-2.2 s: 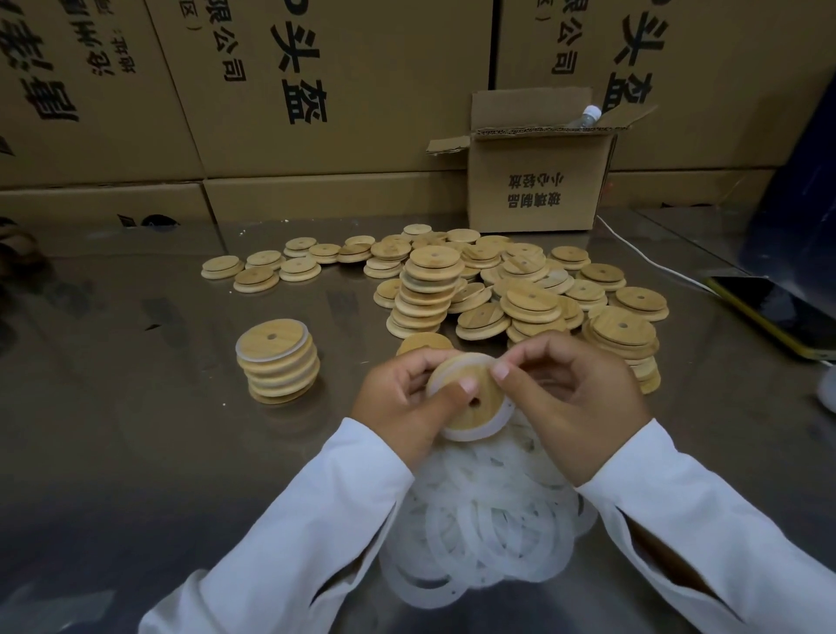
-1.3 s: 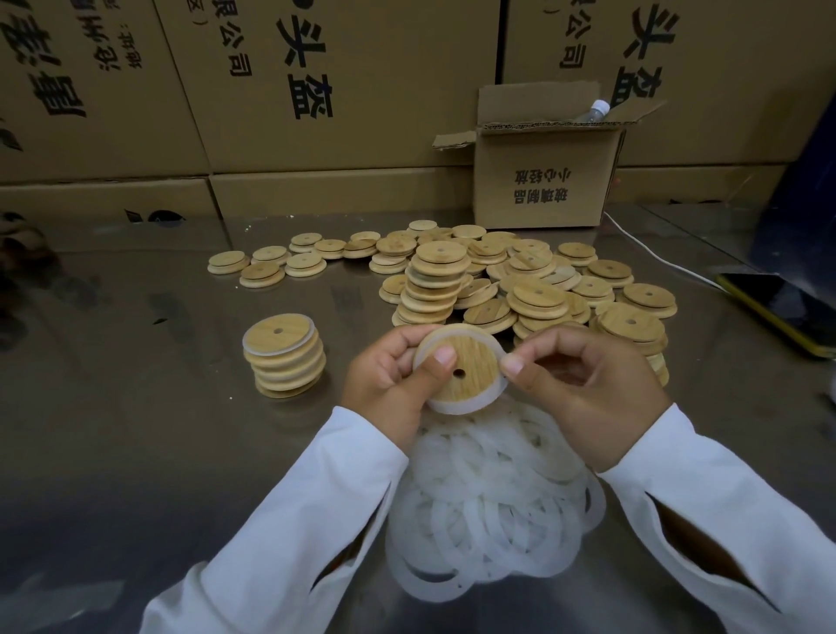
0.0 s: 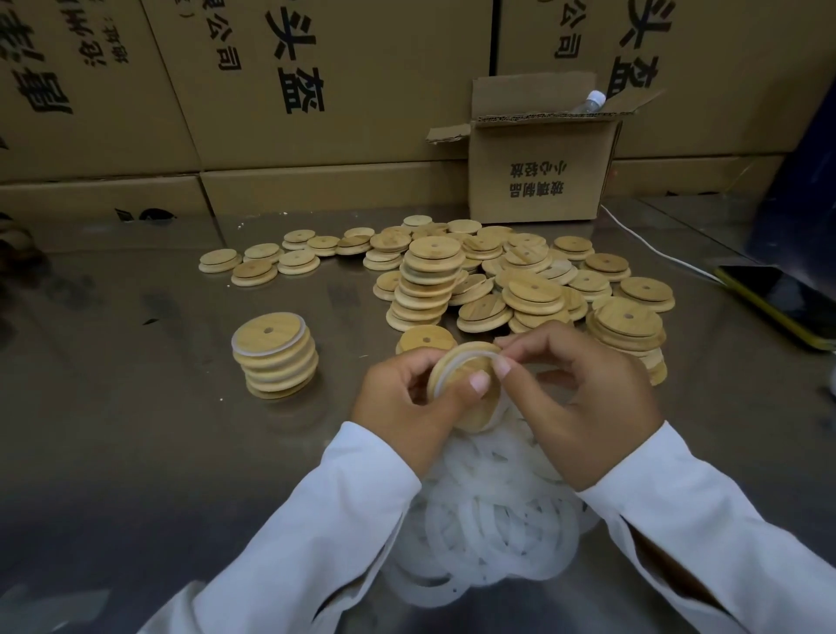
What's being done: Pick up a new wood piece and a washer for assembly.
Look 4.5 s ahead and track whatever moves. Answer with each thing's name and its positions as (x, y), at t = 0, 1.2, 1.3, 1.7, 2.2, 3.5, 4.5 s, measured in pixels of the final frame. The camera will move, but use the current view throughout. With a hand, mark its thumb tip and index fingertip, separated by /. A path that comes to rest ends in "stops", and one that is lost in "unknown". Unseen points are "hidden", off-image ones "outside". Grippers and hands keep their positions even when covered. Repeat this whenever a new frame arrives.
round wooden lid with white ring: (469, 386) (455, 378) (458, 375) (461, 382) (463, 374) (467, 374) (464, 361)
left hand: (489, 377)/(489, 365) (456, 359)/(458, 360) (457, 357)/(459, 356) (470, 374)/(468, 358) (466, 368)/(466, 349) (466, 379)/(461, 338) (472, 370)/(454, 331)
right hand: (496, 358)/(494, 363) (478, 377)/(490, 361) (484, 368)/(496, 367) (490, 369)/(493, 375) (503, 354)/(510, 368) (507, 352)/(512, 359) (496, 355)/(491, 317)

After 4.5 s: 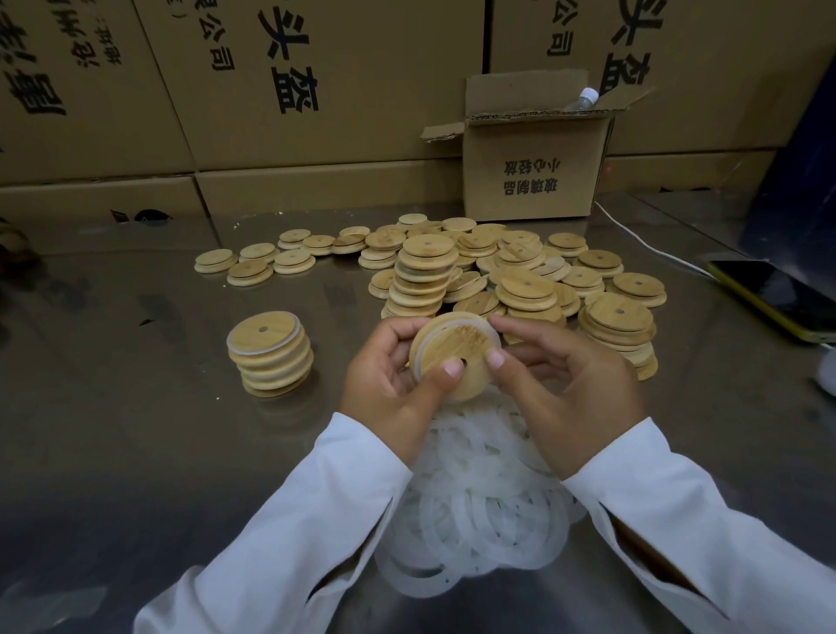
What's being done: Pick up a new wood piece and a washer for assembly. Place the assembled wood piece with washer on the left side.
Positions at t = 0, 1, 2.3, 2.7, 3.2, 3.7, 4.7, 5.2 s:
round wooden lid with white ring: (456, 357) (458, 364) (462, 370) (463, 370) (455, 362) (450, 357) (261, 318) (262, 317)
left hand: (463, 365)/(446, 327) (462, 367)/(449, 329) (459, 372)/(452, 338) (458, 375)/(456, 343) (468, 365)/(444, 333) (447, 360)/(444, 330) (251, 305)/(226, 309) (248, 306)/(236, 315)
right hand: (487, 351)/(481, 313) (490, 357)/(493, 347) (501, 364)/(531, 357) (501, 361)/(546, 351) (489, 350)/(501, 368) (489, 349)/(495, 360) (543, 327)/(541, 319) (634, 304)/(645, 270)

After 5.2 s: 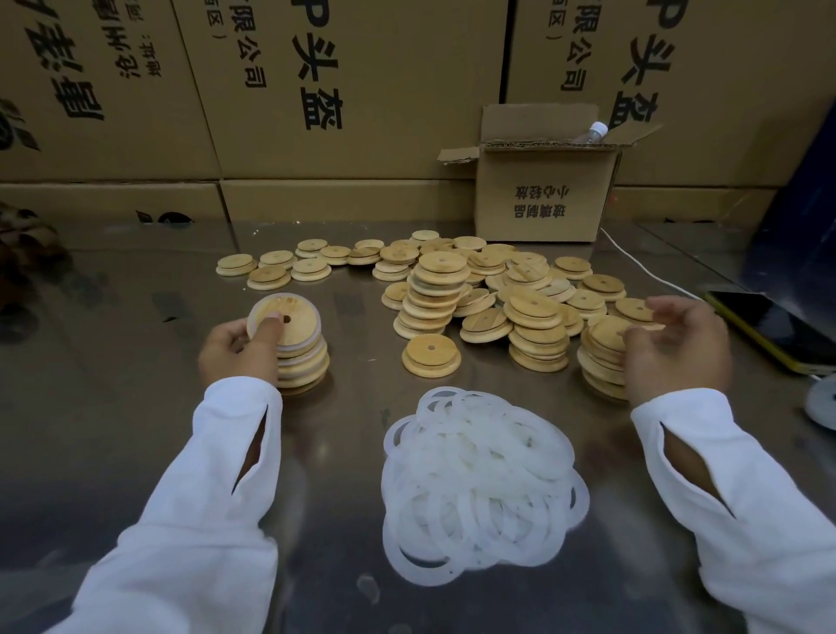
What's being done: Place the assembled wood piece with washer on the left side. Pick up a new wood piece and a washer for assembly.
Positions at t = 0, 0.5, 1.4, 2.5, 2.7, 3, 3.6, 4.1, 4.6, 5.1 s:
round wooden lid: (614, 333) (615, 335) (624, 338) (430, 353) (434, 361) (441, 367) (434, 361) (473, 385) (482, 385) (481, 385)
white silicone washer: hidden hidden hidden hidden hidden hidden (519, 413) (472, 383) (481, 381) (481, 382)
left hand: (274, 310)/(262, 317) (265, 303)/(258, 315) (306, 286)/(274, 264) (418, 335)/(431, 324) (418, 342)/(433, 328) (424, 348)/(442, 336) (430, 350)/(443, 332) (485, 384)/(493, 361) (481, 373)/(500, 367) (480, 366)/(498, 352)
right hand: (634, 327)/(645, 297) (597, 342)/(632, 309) (601, 340)/(641, 320) (506, 401)/(497, 400) (508, 415)/(501, 408) (504, 417)/(497, 401) (490, 379)/(505, 381) (490, 355)/(502, 368) (499, 351)/(510, 366) (502, 351)/(504, 357)

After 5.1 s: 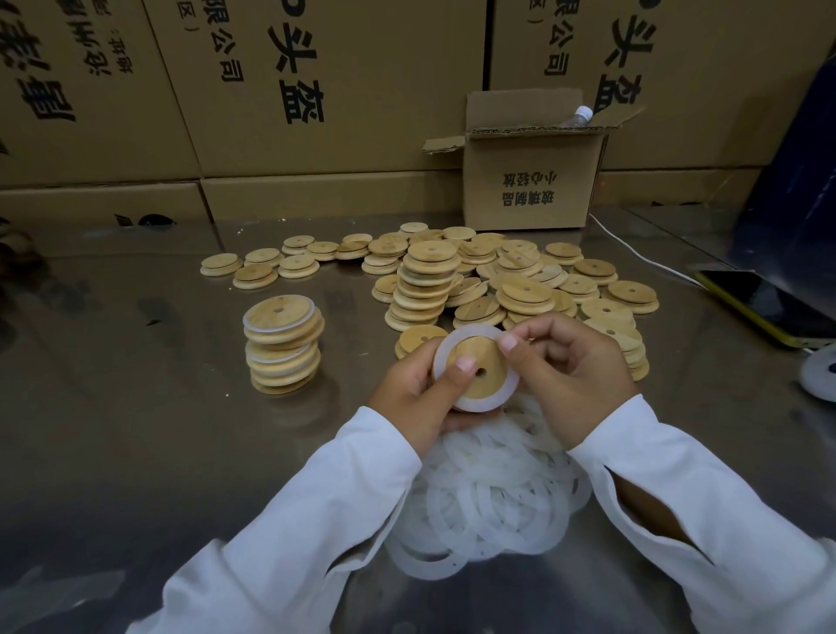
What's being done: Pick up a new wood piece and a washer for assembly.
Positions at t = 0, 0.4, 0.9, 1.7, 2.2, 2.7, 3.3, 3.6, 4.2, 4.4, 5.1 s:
round wooden lid: (477, 369) (476, 370) (464, 352) (458, 352) (460, 352) (473, 382) (469, 367) (466, 360) (461, 363) (469, 363) (473, 370)
white silicone washer: (477, 369) (480, 366) (464, 348) (458, 351) (460, 352) (471, 382) (470, 367) (467, 360) (464, 364) (471, 364) (476, 373)
left hand: (474, 353)/(492, 337) (471, 356)/(491, 346) (455, 342)/(479, 335) (455, 348)/(469, 329) (481, 357)/(468, 336) (491, 370)/(480, 355) (468, 358)/(469, 346) (479, 346)/(463, 338) (471, 352)/(456, 340) (473, 359)/(457, 344) (476, 353)/(477, 351)

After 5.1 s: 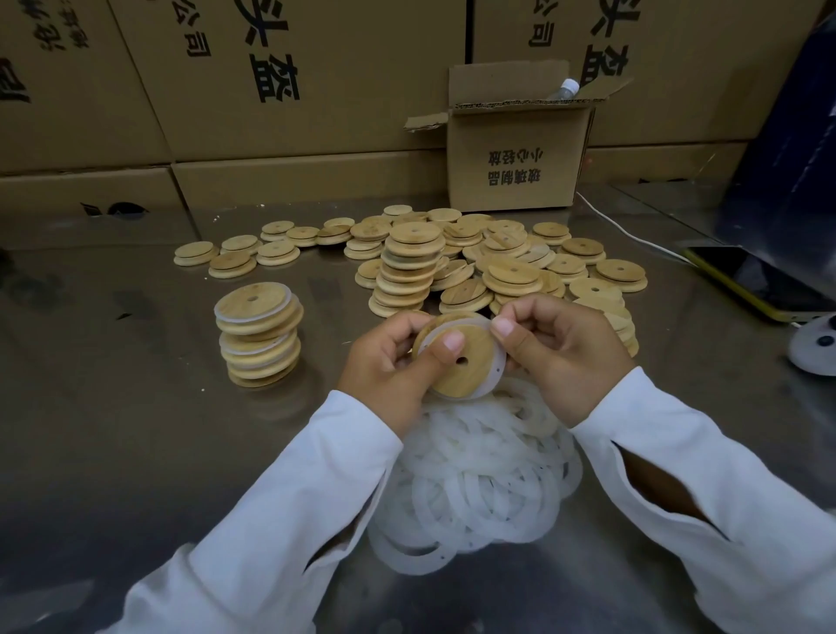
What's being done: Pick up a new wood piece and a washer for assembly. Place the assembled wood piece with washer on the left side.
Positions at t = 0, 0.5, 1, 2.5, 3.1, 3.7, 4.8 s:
round wooden lid: (460, 356) (448, 351) (450, 347) (241, 264) (244, 273) (247, 285) (247, 285)
white silicone washer: (462, 358) (449, 351) (452, 348) (243, 268) (245, 276) (247, 287) (247, 287)
pale round wooden lid: (605, 312) (605, 312) (605, 312) (605, 312) (595, 316) (589, 318) (429, 340)
left hand: (461, 338)/(463, 335) (449, 332)/(451, 335) (448, 332)/(446, 335) (224, 234)/(224, 236) (292, 211)/(291, 196) (430, 341)/(434, 323) (431, 322)/(430, 305)
right hand: (488, 321)/(489, 330) (476, 328)/(482, 329) (489, 320)/(495, 333) (529, 284)/(503, 316) (549, 288)/(540, 297) (555, 323)/(588, 307) (495, 362)/(490, 366)

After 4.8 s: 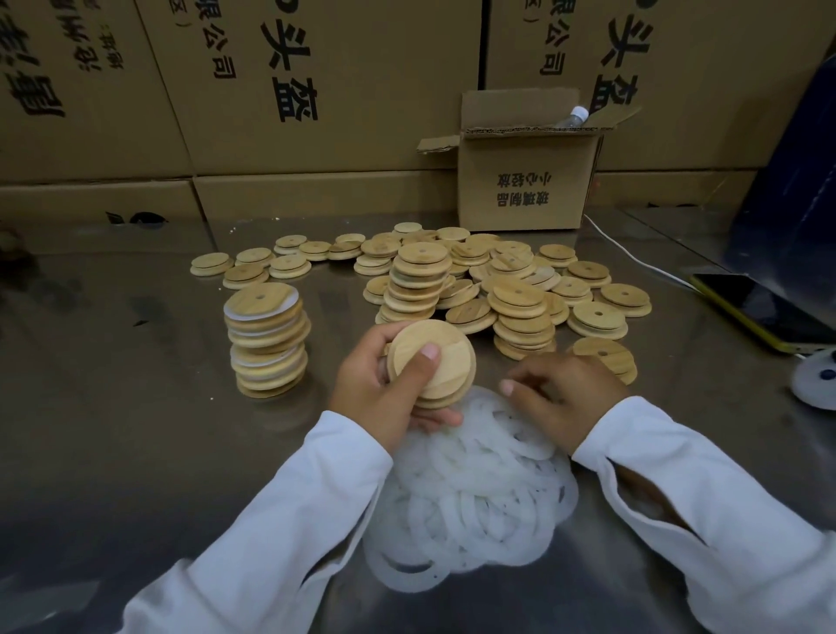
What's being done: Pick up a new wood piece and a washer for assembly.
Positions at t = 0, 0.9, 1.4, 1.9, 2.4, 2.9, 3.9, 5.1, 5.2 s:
pale round wooden lid: (431, 361) (420, 350) (461, 373) (472, 379) (470, 377) (470, 375) (460, 360) (467, 369) (468, 370)
white silicone washer: hidden (499, 341) (463, 378) (473, 376) (471, 374) (473, 368) (466, 354) (469, 362) (470, 362)
left hand: (434, 342)/(434, 326) (413, 332)/(426, 323) (456, 357)/(477, 337) (464, 366)/(485, 361) (461, 362)/(484, 358) (462, 362)/(476, 365) (452, 347)/(470, 343) (462, 358)/(475, 349) (461, 357)/(474, 350)
right hand: (496, 383)/(491, 386) (528, 321)/(527, 317) (480, 348)/(487, 354) (491, 337)/(496, 344) (489, 338)/(495, 346) (501, 332)/(496, 343) (500, 331)/(495, 340) stops

